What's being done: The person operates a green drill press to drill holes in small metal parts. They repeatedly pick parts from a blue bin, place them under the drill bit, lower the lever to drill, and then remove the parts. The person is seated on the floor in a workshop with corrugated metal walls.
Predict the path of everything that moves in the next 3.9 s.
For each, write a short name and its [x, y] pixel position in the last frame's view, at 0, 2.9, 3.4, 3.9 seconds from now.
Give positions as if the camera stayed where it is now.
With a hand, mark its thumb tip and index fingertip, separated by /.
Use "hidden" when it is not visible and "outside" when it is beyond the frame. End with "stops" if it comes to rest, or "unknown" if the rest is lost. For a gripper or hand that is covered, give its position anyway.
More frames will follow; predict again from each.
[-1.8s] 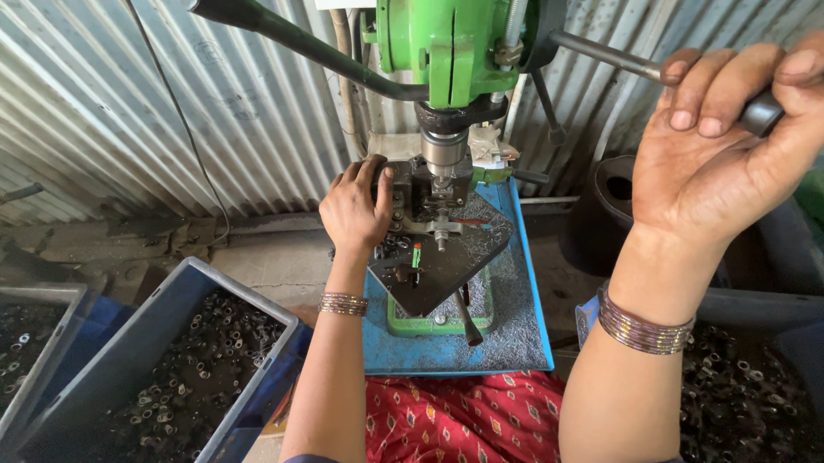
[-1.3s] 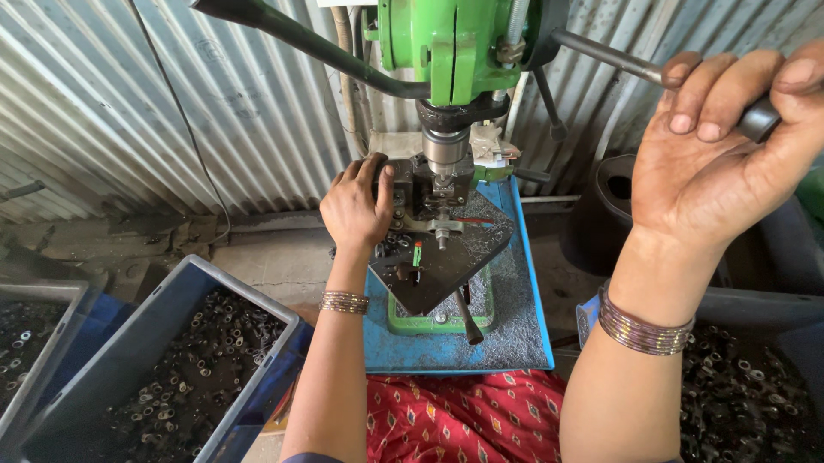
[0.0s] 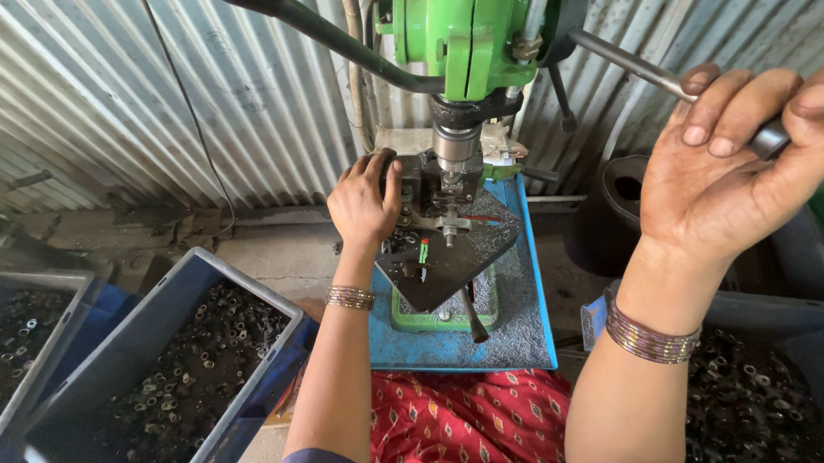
drill press feed lever: [637, 67] hidden hidden [624, 10]
metal toggle clamp: [420, 221] [404, 237] stops
small metal ring: hidden hidden [436, 283] [447, 219]
left hand: [397, 161]/[388, 150] [452, 292]/[420, 273] [457, 290]/[451, 282] [456, 220]/[452, 214]

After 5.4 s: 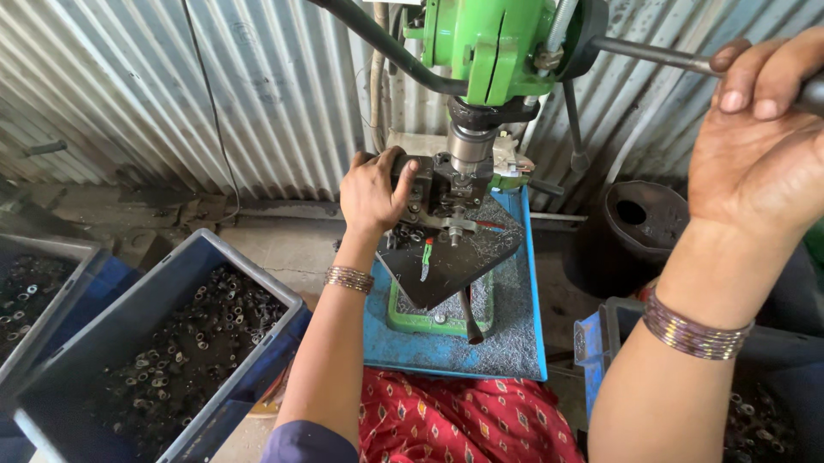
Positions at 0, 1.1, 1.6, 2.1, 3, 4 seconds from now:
drill press feed lever: [663, 55] [654, 56] [656, 59] [651, 63] [646, 69] [646, 78]
right hand: [797, 83]/[760, 123] [759, 101]/[721, 140] [763, 105]/[724, 144] [761, 112]/[722, 147] [755, 122]/[715, 156] [764, 131]/[725, 160]

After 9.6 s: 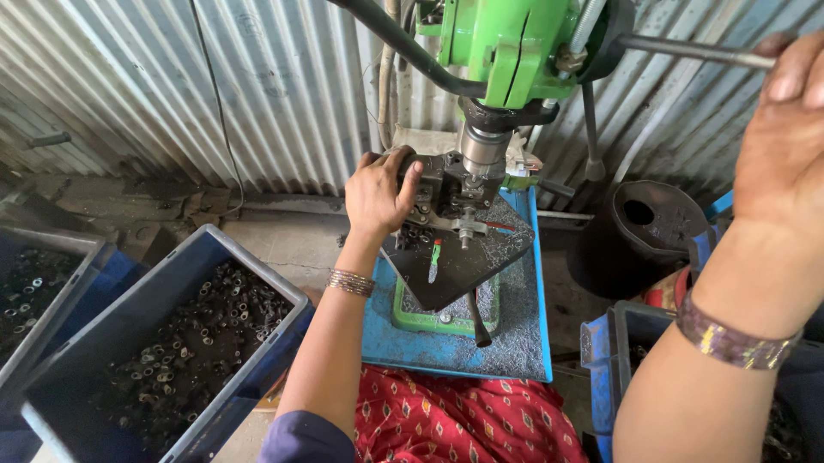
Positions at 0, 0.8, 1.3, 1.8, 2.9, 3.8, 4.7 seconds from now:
drill press feed lever: [693, 50] [688, 66] [688, 73] [688, 77] [686, 84] [686, 93] [671, 116]
right hand: [785, 101]/[764, 138] [773, 123]/[745, 158] [779, 131]/[747, 167] [781, 138]/[747, 173] [799, 152]/[762, 185] [808, 155]/[768, 186] [818, 181]/[776, 203]

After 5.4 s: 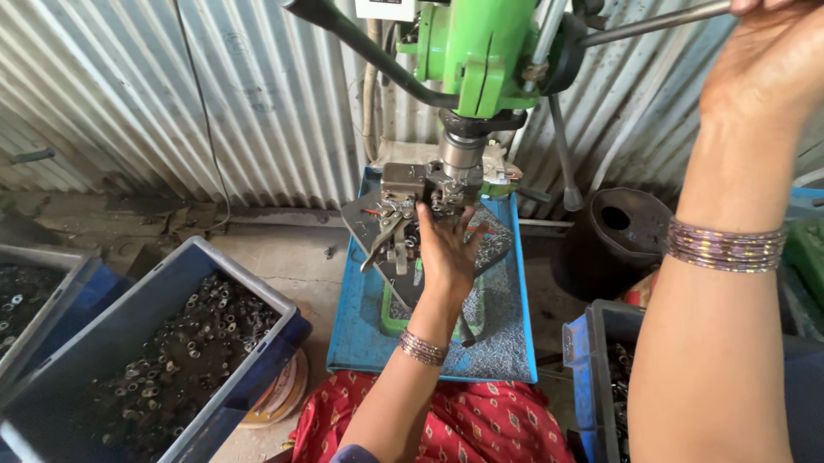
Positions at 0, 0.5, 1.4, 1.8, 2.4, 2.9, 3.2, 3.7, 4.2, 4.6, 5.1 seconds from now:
drill press feed lever: [650, 24] [641, 25] [645, 27] [645, 28] [647, 28] [649, 29] [665, 33] [649, 71] [643, 78] [640, 86] [639, 87]
metal toggle clamp: [390, 231] [390, 231] [390, 231] [390, 231] [390, 231] [421, 226] [425, 219] [423, 223] stops
small metal ring: hidden hidden hidden [470, 224] [448, 209] hidden hidden hidden hidden hidden hidden
left hand: [421, 210]/[449, 199] [534, 275]/[508, 238] [507, 265]/[494, 259] [465, 229]/[474, 222] [443, 213]/[460, 209] [404, 175]/[378, 153] [420, 169]/[396, 150] [406, 169]/[394, 154] [399, 167]/[390, 154] stops
right hand: outside/[783, 22] outside/[792, 18] outside/[769, 28] outside/[762, 44] outside/[769, 42] outside/[768, 44] outside/[769, 76] [803, 80]/[741, 124] [783, 96]/[728, 133] [771, 108]/[723, 139] [764, 114]/[722, 140]

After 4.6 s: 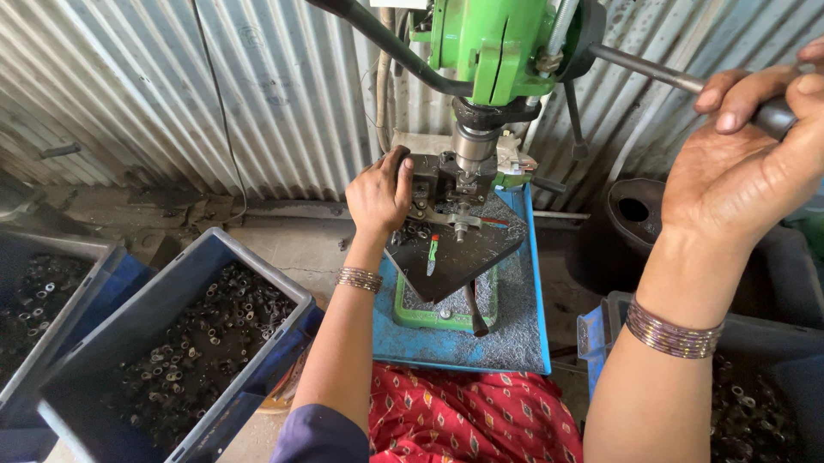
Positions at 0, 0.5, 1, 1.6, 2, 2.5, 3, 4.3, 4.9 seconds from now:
drill press feed lever: [654, 71] [654, 72] [654, 73] [651, 81] [651, 84] [646, 88] [646, 94] [673, 8] [668, 8]
metal toggle clamp: [431, 216] [431, 216] [431, 214] [430, 216] [430, 216] [430, 217] [431, 219] [424, 215] [402, 219]
left hand: [409, 159]/[402, 146] [408, 157]/[402, 146] [407, 156]/[401, 145] [406, 158]/[399, 147] [406, 159]/[400, 147] [406, 159]/[400, 147] [406, 161]/[399, 148] [367, 156]/[369, 179] [371, 222]/[392, 220]
right hand: [793, 91]/[741, 124] [785, 98]/[740, 125] [780, 108]/[743, 130] [767, 125]/[738, 141] [764, 131]/[740, 142] [758, 140]/[740, 146] [756, 151]/[745, 153] outside outside

